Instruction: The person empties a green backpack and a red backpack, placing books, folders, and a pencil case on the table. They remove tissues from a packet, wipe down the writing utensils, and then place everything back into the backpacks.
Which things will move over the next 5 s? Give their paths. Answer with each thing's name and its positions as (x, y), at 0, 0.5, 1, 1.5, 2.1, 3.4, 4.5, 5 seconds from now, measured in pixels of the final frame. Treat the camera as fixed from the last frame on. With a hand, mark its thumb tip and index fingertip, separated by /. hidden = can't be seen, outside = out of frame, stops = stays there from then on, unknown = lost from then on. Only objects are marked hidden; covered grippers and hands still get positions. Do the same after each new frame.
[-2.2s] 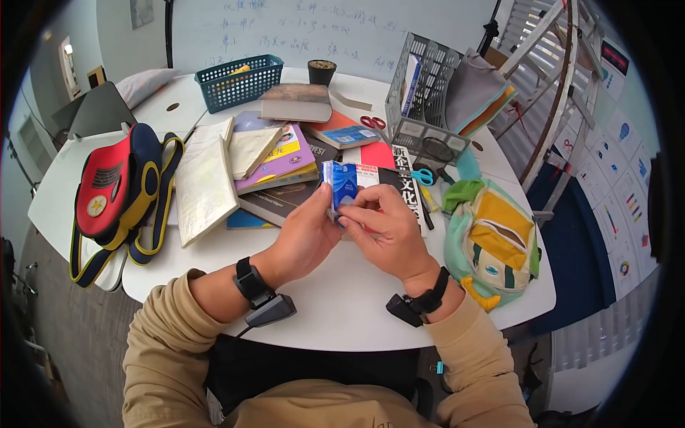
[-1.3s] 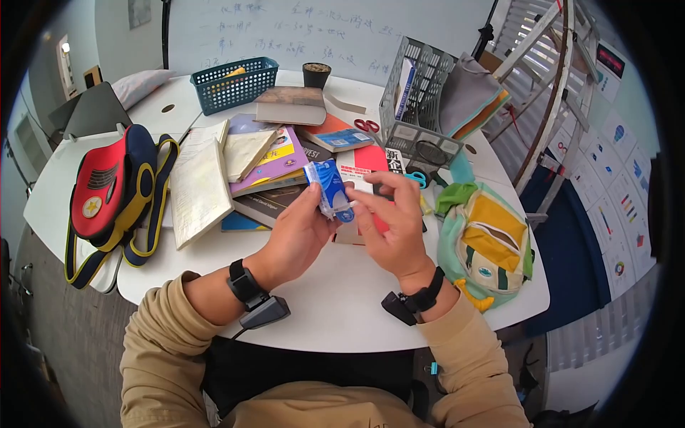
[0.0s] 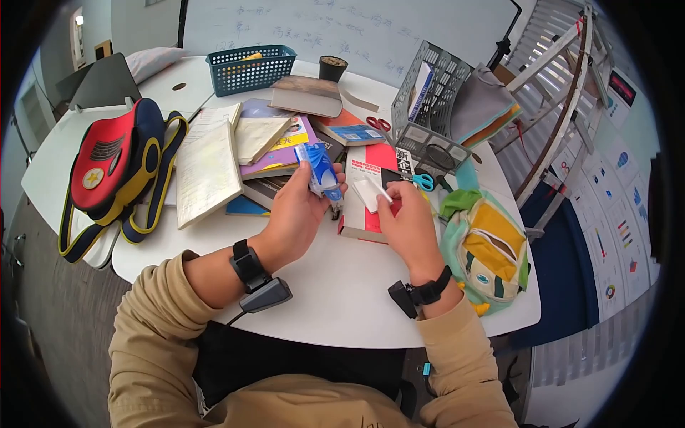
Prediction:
blue tissue packet: (319, 169) (325, 173) (328, 170) (333, 171) (338, 174) (346, 177) (340, 174) (340, 175)
folded white tissue: (376, 189) (357, 196) (342, 209) (342, 213) (357, 198) (364, 205) (351, 203) (347, 199)
left hand: (301, 158)/(331, 161) (309, 164)/(337, 162) (312, 166)/(341, 164) (319, 168)/(348, 167) (322, 173)/(349, 171) (330, 179)/(354, 175) (326, 176)/(350, 175) (325, 174)/(350, 173)
right hand: (384, 196)/(393, 195) (358, 214)/(372, 206) (341, 228)/(351, 207) (335, 233)/(346, 203) (356, 211)/(352, 193) (359, 211)/(356, 189) (356, 220)/(347, 188) (360, 214)/(352, 196)

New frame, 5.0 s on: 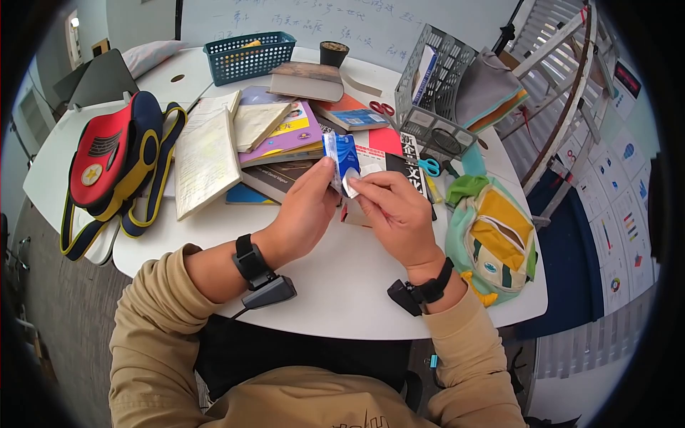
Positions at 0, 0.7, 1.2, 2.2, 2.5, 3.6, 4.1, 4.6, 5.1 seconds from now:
blue tissue packet: (341, 159) (352, 169) (357, 171) (328, 158) (329, 158) (336, 154) (345, 159) (344, 156) (341, 154)
folded white tissue: hidden hidden hidden (375, 180) (376, 179) (349, 187) (350, 197) (354, 189) (366, 177)
left hand: (326, 158)/(352, 158) (338, 170)/(363, 168) (337, 167)/(363, 168) (307, 152)/(333, 148) (308, 151)/(334, 148) (315, 152)/(342, 152) (323, 157)/(354, 160) (319, 156)/(350, 156) (324, 156)/(351, 154)
right hand: (364, 200)/(355, 181) (368, 195)/(366, 181) (358, 202)/(356, 192) (376, 189)/(389, 184) (381, 188)/(392, 188) (352, 210)/(360, 201) (354, 206)/(352, 200) (358, 201)/(358, 191) (367, 191)/(371, 177)

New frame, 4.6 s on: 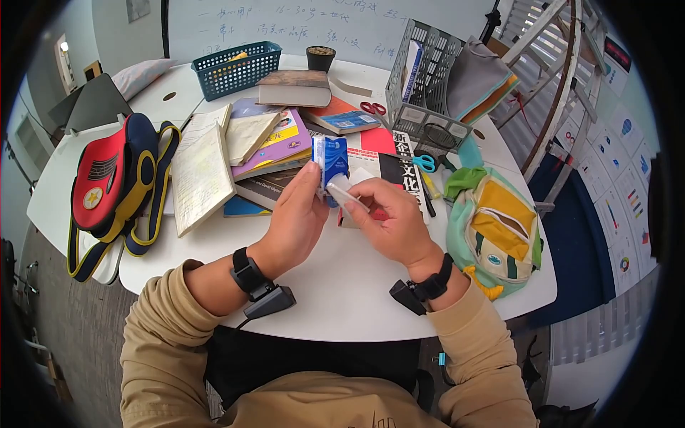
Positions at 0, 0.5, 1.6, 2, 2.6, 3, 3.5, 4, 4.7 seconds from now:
folded white tissue: (345, 194) (356, 181) (355, 189) (357, 186) (367, 196) (347, 186) (362, 179) (351, 177) (351, 180)
left hand: (308, 164)/(339, 160) (312, 163)/(339, 159) (317, 165)/(344, 159) (319, 167)/(344, 160) (331, 171)/(353, 163) (314, 162)/(339, 160) (333, 171)/(344, 153) (327, 165)/(323, 137) (333, 169)/(326, 137)
right hand: (349, 205)/(349, 195) (358, 194)/(361, 180) (362, 197)/(361, 184) (363, 198)/(357, 181) (362, 200)/(362, 183) (358, 206)/(353, 186) (371, 191)/(368, 171) (365, 193)/(361, 174) (365, 192)/(356, 176)

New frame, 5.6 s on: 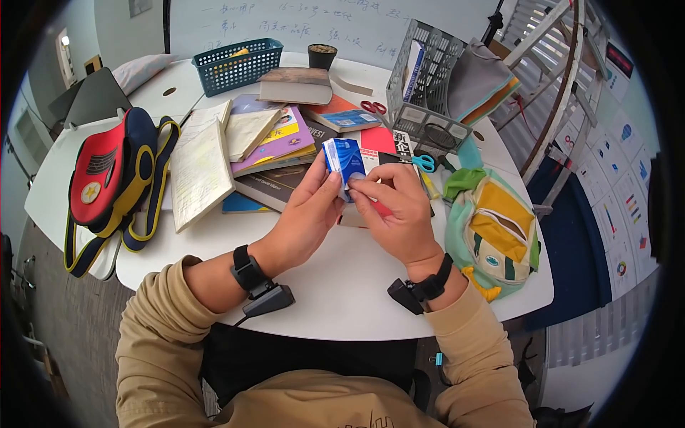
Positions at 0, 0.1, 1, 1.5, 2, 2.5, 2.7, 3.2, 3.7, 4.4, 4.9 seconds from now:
blue tissue packet: (346, 164) (345, 164) (340, 167) (330, 172) (330, 175) (335, 185) (338, 190) (337, 179) (329, 169) (323, 164) (330, 162)
folded white tissue: (366, 174) (366, 174) (366, 174) (366, 174) (369, 181) (368, 178) (371, 174) (388, 174) (355, 185) (348, 185) (346, 183)
left hand: (335, 170)/(341, 142) (334, 168)/(342, 142) (331, 166)/(353, 160) (332, 187)/(340, 170) (334, 188)/(322, 149) (336, 194)/(329, 150) (341, 198)/(330, 156) (341, 200)/(325, 149) (336, 195)/(315, 143) (329, 190)/(302, 137) (335, 197)/(310, 141)
right hand: (360, 194)/(355, 182) (360, 196)/(356, 181) (361, 202)/(354, 187) (349, 216)/(345, 208) (371, 189)/(388, 169) (377, 189)/(384, 185) (381, 182)/(390, 183) (384, 185)/(394, 177) (353, 205)/(369, 193) (355, 197)/(361, 189) (358, 193)/(358, 182)

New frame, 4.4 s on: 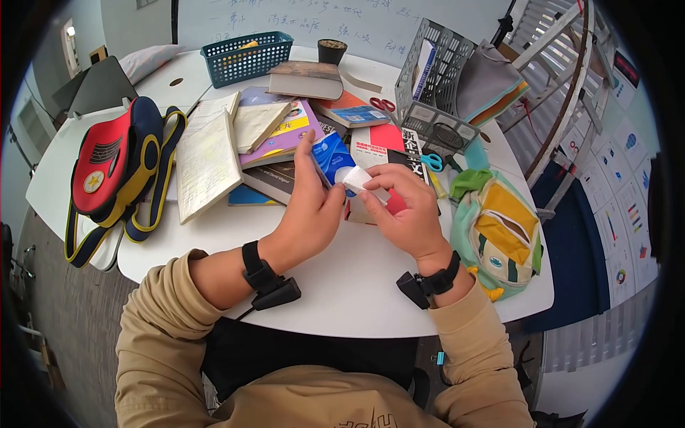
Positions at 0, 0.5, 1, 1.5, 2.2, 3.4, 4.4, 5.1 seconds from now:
blue tissue packet: (334, 158) (341, 157) stops
folded white tissue: (359, 181) (357, 179) (357, 183) (365, 188) (366, 191) (370, 180) (382, 175) (373, 183)
left hand: (339, 185)/(314, 131) (345, 192)/(321, 135) (347, 196)/(324, 136) (347, 184)/(326, 129) (342, 194)/(330, 134) (343, 193)/(324, 126) (347, 192)/(332, 132) (345, 188)/(330, 129)
right hand: (366, 193)/(372, 185) (369, 189)/(369, 177) (367, 192)/(365, 180) (362, 197)/(360, 178) (364, 200)/(359, 186) (381, 195)/(365, 169) (392, 185)/(372, 164) (382, 197)/(368, 170)

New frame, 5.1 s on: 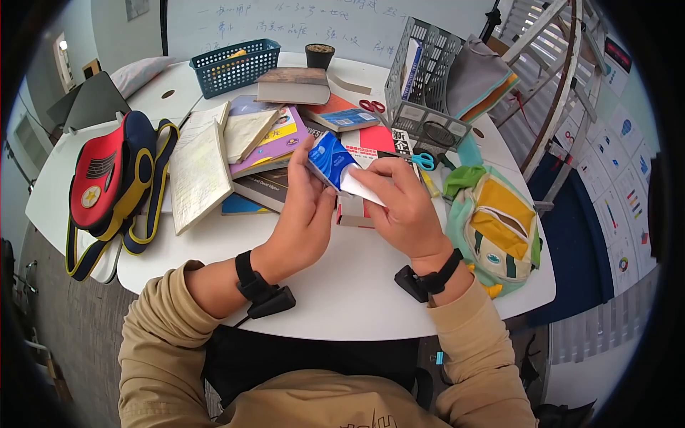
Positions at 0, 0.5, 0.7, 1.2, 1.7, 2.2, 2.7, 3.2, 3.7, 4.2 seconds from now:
folded white tissue: (361, 186) (352, 178) (355, 177) (357, 177) (354, 181) (353, 189) (357, 179) (347, 180) stops
right hand: (371, 200)/(354, 173) (368, 193)/(357, 176) (372, 190)/(360, 169) (376, 189)/(358, 171) (372, 193)/(352, 176) (352, 209)/(346, 180) (353, 195)/(366, 180) (356, 193)/(353, 181) stops

